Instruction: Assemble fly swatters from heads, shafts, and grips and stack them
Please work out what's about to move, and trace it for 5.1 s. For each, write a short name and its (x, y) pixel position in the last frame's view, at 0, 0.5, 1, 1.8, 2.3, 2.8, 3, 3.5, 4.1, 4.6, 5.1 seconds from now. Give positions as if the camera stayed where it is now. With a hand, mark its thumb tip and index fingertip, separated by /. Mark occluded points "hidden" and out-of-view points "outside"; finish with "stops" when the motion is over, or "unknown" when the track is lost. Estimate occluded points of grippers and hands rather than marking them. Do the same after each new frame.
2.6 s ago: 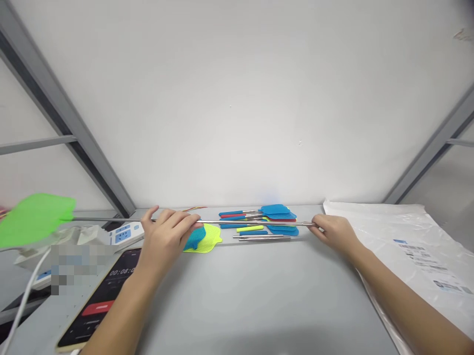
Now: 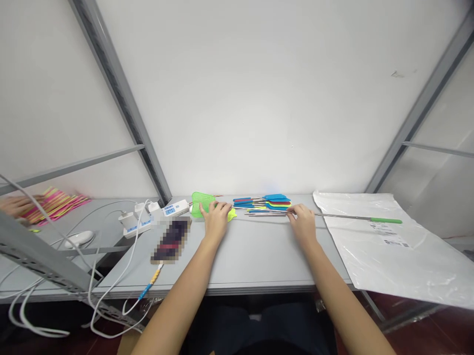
green fly swatter with telescopic shaft: (285, 213) (303, 218) (303, 216) (303, 219) (310, 219) (310, 220) (298, 223) (287, 230) (297, 240) (298, 240) (264, 224)
left hand: (232, 210)/(235, 207) (238, 216)/(245, 215) (235, 214)/(240, 212) (225, 206)/(216, 198) (231, 209)/(231, 209) (228, 207)/(227, 207) (219, 203)/(222, 204) (219, 203)/(223, 203) (244, 209)/(249, 211) (252, 211)/(257, 213) (215, 201)/(218, 202)
right hand: (290, 211)/(288, 212) (277, 215)/(278, 217) (276, 215)/(277, 216) (274, 215)/(276, 217) (277, 216)/(279, 218) (275, 216)/(277, 218) (273, 217)/(271, 215) (268, 224)/(271, 229) (265, 225)/(269, 230) (265, 223)/(269, 227) (278, 231)/(282, 233)

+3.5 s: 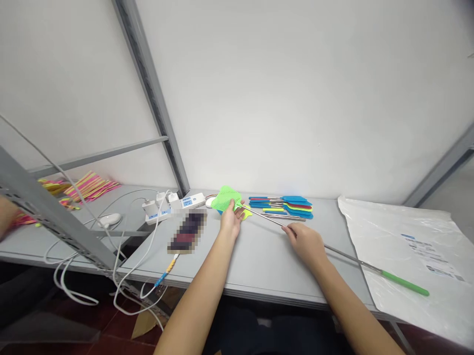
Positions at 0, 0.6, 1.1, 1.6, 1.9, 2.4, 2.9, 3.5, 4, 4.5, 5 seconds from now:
green fly swatter with telescopic shaft: (307, 238) (319, 251) (321, 250) (281, 227) (274, 226) (273, 226) (276, 228) (276, 223) (260, 211) stops
left hand: (235, 199)/(239, 200) (261, 209)/(265, 211) (269, 212)/(274, 215) (231, 197)/(234, 198) (228, 193)/(232, 195) (228, 197)/(235, 200) (240, 199)/(247, 203) (257, 205)/(263, 211) (253, 201)/(260, 206) (247, 199)/(256, 205) (249, 200)/(255, 204)
right hand: (286, 227)/(289, 233) (283, 229)/(286, 234) (283, 227)/(286, 231) (297, 237)/(301, 239) (298, 240)/(301, 243) (299, 242)/(301, 243) (295, 242)/(298, 244) (287, 234)/(291, 239) (265, 220)/(267, 223) (266, 230)/(274, 239) (269, 229)/(274, 237)

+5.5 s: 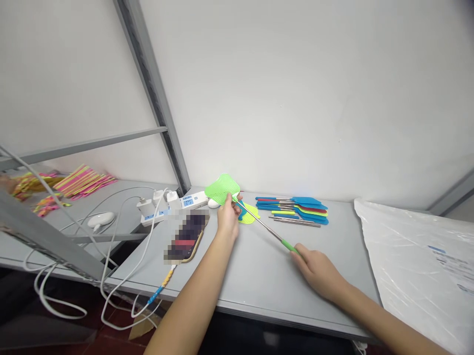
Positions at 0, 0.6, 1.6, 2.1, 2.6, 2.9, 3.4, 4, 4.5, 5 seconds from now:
green fly swatter with telescopic shaft: (259, 221) (269, 220) (273, 235) (280, 233) (274, 213) (283, 202) (292, 193) (287, 194) stops
left hand: (232, 192)/(236, 193) (267, 207)/(276, 211) (236, 203)/(238, 201) (268, 215)/(271, 213) (261, 205)/(263, 205) (281, 198)/(284, 208) (300, 189)/(293, 195) (284, 197)/(284, 193) (277, 197)/(274, 201) (279, 193)/(278, 197)
right hand: (294, 253)/(300, 263) (304, 257)/(308, 268) (315, 269)/(307, 261) (303, 258)/(300, 251) (295, 227)/(293, 232) (281, 227)/(281, 239) (318, 199)/(313, 194) (311, 200)/(307, 200) (302, 212)/(300, 205) (291, 229)/(286, 218)

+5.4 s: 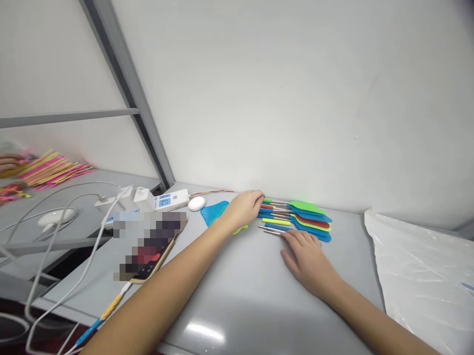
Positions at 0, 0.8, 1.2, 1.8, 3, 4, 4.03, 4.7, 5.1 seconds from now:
yellow swatter head: (238, 228) (243, 226) (256, 248) (254, 244) (258, 244) (259, 260) (259, 260) (244, 256) (242, 260)
metal shaft: (289, 236) (295, 249) (295, 251) (300, 258) (301, 255) (301, 271) (301, 272) (302, 264) (281, 260)
blue swatter head: (214, 213) (214, 213) (229, 227) (224, 227) (229, 217) stops
left hand: (262, 199)/(265, 203) (245, 239)/(246, 237) (264, 266)/(268, 248) (265, 259)/(264, 245) (270, 256)/(266, 254) (278, 285)/(283, 253) (278, 283)/(283, 253) (276, 269)/(273, 265) (257, 245)/(256, 248)
right hand: (286, 251)/(281, 236) (287, 246)/(286, 250) (285, 248)/(281, 247) (284, 253)/(280, 252) (283, 256)/(281, 242) (286, 265)/(275, 256) (285, 265)/(275, 256) (277, 261)/(285, 264) (285, 236)/(287, 237)

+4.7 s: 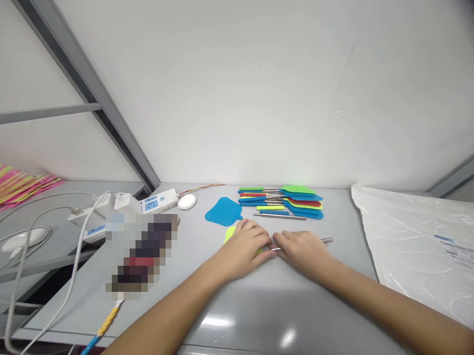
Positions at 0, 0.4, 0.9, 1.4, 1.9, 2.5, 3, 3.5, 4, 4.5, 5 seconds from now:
metal shaft: (299, 245) (279, 244) (275, 246) (277, 231) stops
metal shaft: (280, 217) (280, 217) (280, 217) (280, 217) (278, 233) (266, 228) (267, 230) (265, 238) (267, 247) (266, 238) (266, 241)
yellow handle grip: (270, 208) (270, 208) (270, 208) (267, 213) (296, 208) (308, 222) (304, 226) (296, 237) (292, 244) (296, 237) (295, 240)
left hand: (276, 253)/(272, 250) (254, 234)/(254, 237) (252, 238)/(249, 240) (271, 251)/(267, 245) (259, 231)/(260, 236) (254, 225)/(252, 234) (252, 227)/(251, 234) (265, 237)/(261, 241) (266, 241)/(266, 249) (261, 235)/(258, 240) (252, 238)/(252, 245)
right hand: (275, 246)/(284, 247) (280, 220)/(282, 221) (278, 212)/(278, 212) (274, 213)/(276, 216) (305, 211)/(301, 208) (309, 217)/(312, 221) (306, 223)/(309, 226) (298, 241)/(295, 238) (298, 248)/(292, 245) (300, 240)/(296, 238) (300, 243)/(295, 240)

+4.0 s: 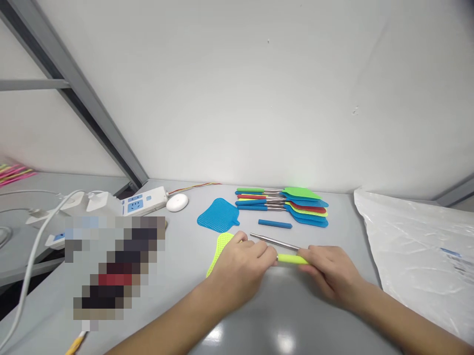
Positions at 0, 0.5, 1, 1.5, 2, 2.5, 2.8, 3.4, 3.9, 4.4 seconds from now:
metal shaft: (267, 257) (269, 247) (269, 249) (272, 252) (273, 253) (270, 251) (271, 256) stops
yellow handle grip: (296, 259) (300, 250) (300, 253) (301, 254) (301, 254) (297, 251) (301, 258) (310, 256) stops
left hand: (267, 255)/(266, 264) (261, 248)/(257, 252) (250, 250)/(251, 259) (254, 253)/(256, 261) (258, 254)/(259, 261) (266, 250)/(264, 252) (270, 257)/(267, 250) (260, 249)/(255, 248) (260, 248)/(254, 251) (261, 251)/(252, 254)
right hand: (304, 265)/(297, 261) (306, 255)/(301, 251) (306, 258)/(300, 253) (307, 259)/(299, 254) (307, 260)/(300, 256) (304, 255)/(297, 250) (300, 261)/(300, 262) (308, 261)/(305, 261) (308, 262)/(299, 256) (308, 262)/(302, 261)

